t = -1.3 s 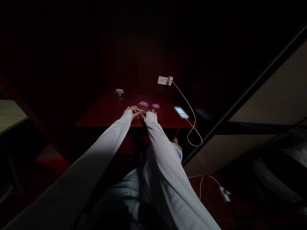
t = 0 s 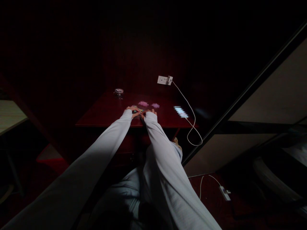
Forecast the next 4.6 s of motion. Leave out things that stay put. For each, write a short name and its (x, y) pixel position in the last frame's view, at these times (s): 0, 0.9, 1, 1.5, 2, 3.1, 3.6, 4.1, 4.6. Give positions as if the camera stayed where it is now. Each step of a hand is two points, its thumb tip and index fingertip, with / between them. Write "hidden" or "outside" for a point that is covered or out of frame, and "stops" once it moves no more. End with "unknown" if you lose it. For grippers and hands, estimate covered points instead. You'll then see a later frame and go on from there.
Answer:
right hand: (140, 114)/(141, 114) (142, 114)/(143, 114) (142, 114)/(143, 115) (142, 114)/(143, 114) (142, 114)/(143, 114) (142, 114)/(142, 113) (142, 113)/(143, 113) (143, 113)/(144, 113) (146, 113)/(147, 112)

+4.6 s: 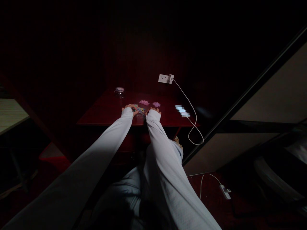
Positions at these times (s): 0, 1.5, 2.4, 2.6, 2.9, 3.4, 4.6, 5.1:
bunch of multicolored hair elastics: (141, 111) (141, 111) (141, 111) (141, 111) (141, 111) (141, 111) (136, 111) (135, 109)
left hand: (137, 112)/(136, 112) (133, 101)/(133, 103) (129, 102)/(129, 103) (129, 101)/(128, 102) (130, 103)/(129, 104) (131, 104)/(130, 105) (134, 111)/(135, 108) (132, 105)/(132, 104)
right hand: (147, 112)/(148, 110) (161, 105)/(161, 106) (160, 106)/(160, 105) (160, 106)/(160, 105) (161, 106)/(160, 106) (161, 103)/(160, 105) (143, 107)/(142, 108) unknown

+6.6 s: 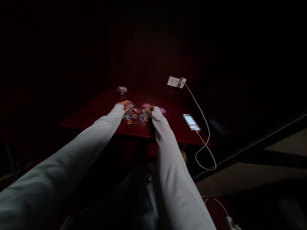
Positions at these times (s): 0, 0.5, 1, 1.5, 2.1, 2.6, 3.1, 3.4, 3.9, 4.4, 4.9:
left hand: (131, 106)/(132, 105) (132, 107)/(133, 106) (132, 109)/(133, 106) (133, 109)/(135, 107) (134, 110)/(134, 109) (133, 109)/(135, 106) (133, 109)/(134, 106) (133, 109)/(135, 107) (132, 109)/(134, 107) (132, 110)/(134, 108) (135, 110)/(137, 109)

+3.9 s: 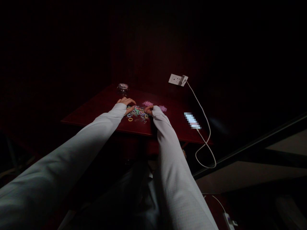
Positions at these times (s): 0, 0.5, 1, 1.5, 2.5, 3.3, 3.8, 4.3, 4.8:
left hand: (133, 107)/(135, 105) (133, 107)/(135, 105) (136, 107)/(138, 106) (139, 107)/(140, 108) (137, 106)/(138, 107) (137, 106)/(138, 106) (133, 100)/(131, 107) (140, 105)/(138, 108) (140, 106)/(138, 109)

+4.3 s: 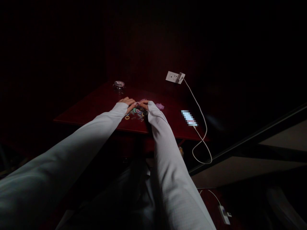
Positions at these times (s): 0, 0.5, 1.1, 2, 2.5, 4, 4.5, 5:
right hand: (134, 101)/(137, 105) (135, 102)/(138, 105) (133, 104)/(137, 107) (135, 105)/(136, 107) (135, 106)/(138, 107) (136, 106)/(140, 109) (139, 106)/(144, 108) (144, 107)/(147, 108)

